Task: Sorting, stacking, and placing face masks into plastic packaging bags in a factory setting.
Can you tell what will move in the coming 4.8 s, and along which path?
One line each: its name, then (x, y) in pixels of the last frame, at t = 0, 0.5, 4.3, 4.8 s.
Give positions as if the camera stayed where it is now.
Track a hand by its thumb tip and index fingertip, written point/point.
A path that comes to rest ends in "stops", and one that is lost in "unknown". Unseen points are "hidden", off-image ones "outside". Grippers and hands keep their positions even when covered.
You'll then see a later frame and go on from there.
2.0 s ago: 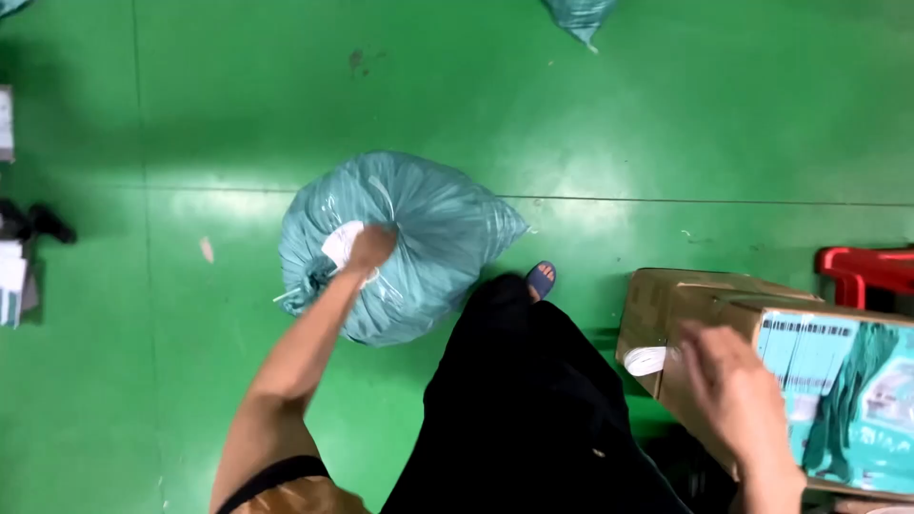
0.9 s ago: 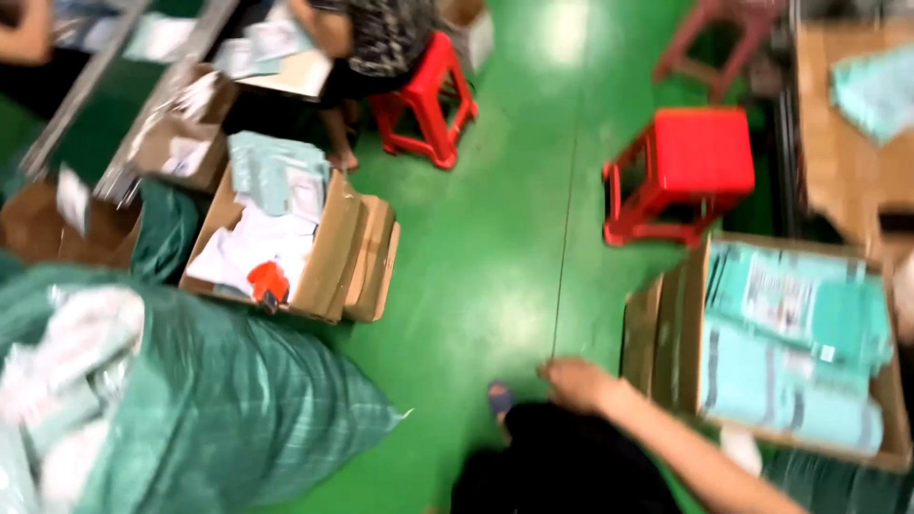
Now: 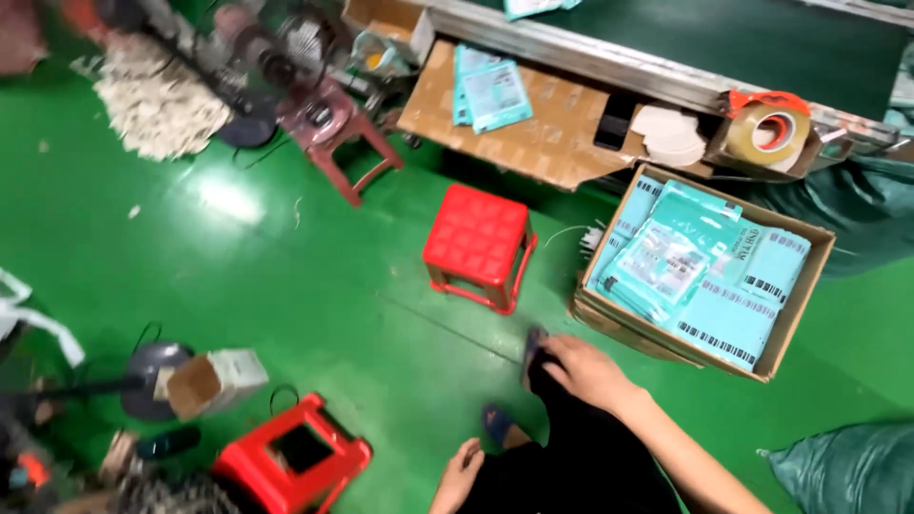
left hand: (481, 450)/(478, 435) (460, 292)/(457, 279) (493, 55)/(493, 36) unknown
right hand: (548, 374)/(542, 349) (549, 227)/(549, 210) unknown

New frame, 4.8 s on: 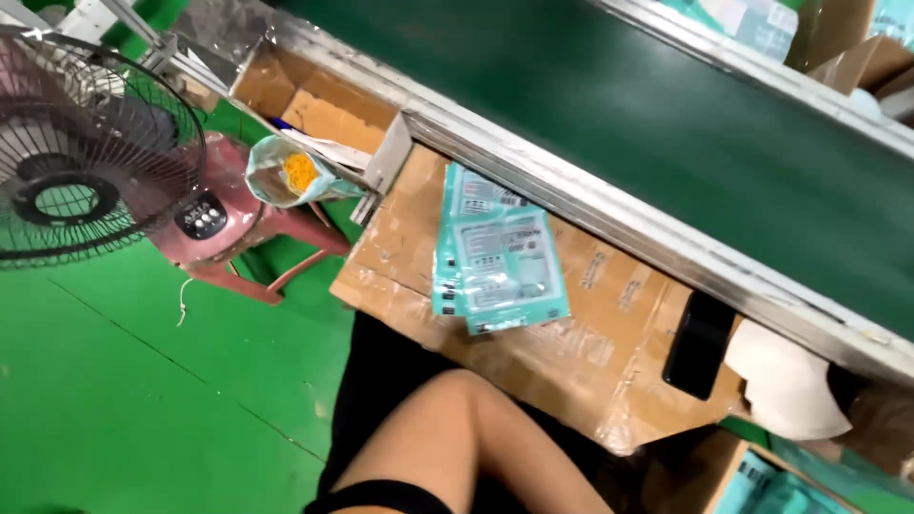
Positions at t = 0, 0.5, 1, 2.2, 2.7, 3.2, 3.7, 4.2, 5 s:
small stack of teal packaging bags: (500, 257) (518, 259) (514, 244) (510, 259) (535, 286) stops

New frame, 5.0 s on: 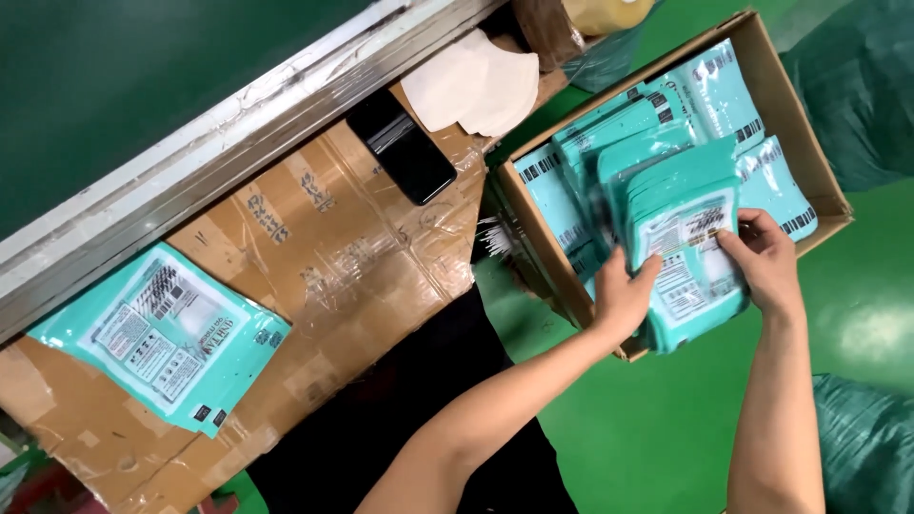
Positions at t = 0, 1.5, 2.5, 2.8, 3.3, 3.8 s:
thick stack of teal packaging bags: (688, 250) hidden (646, 209) (655, 174) (630, 163) (629, 196)
thick stack of teal packaging bags: (621, 154) (659, 209) hidden hidden hidden hidden
left hand: (657, 263)/(643, 252) (610, 204)/(611, 192) (606, 211)/(587, 206) (613, 186)/(586, 177) (607, 200)/(557, 202) (619, 222)/(571, 236)

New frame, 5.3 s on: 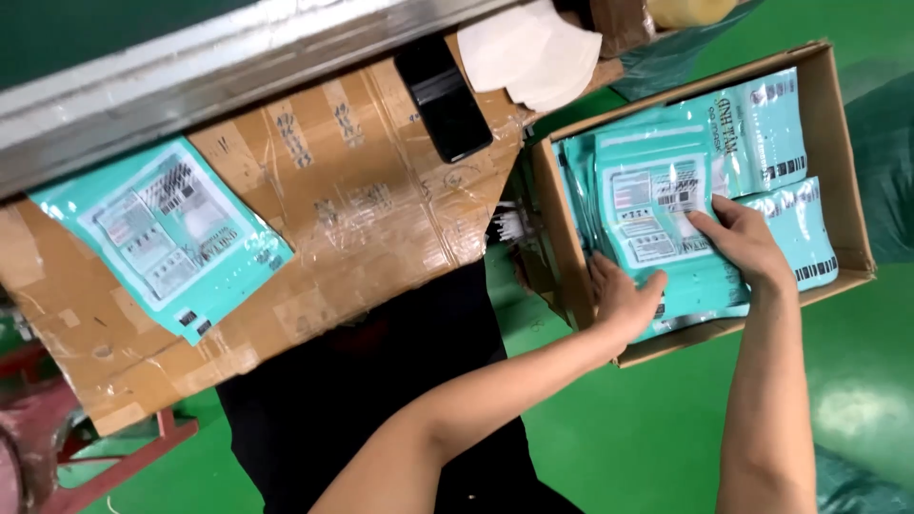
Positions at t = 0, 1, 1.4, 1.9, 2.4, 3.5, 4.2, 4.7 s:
open cardboard box of bags: (700, 203) (700, 203) (700, 203) (700, 203) (699, 209) (665, 247) (690, 226) (715, 237)
left hand: (665, 274)/(594, 255) (650, 257)/(582, 257) (643, 287)/(588, 256) (421, 309)/(404, 268) (532, 186)/(537, 149) (554, 157)/(558, 138) (580, 186)/(579, 131) (502, 311)/(509, 299)
right hand: (693, 217)/(690, 204) (715, 205)/(720, 185) (738, 210)/(768, 178) (379, 236)/(367, 207) (698, 332)/(747, 315) (682, 327)/(721, 328) (695, 322)/(731, 323) (747, 345)/(761, 341)

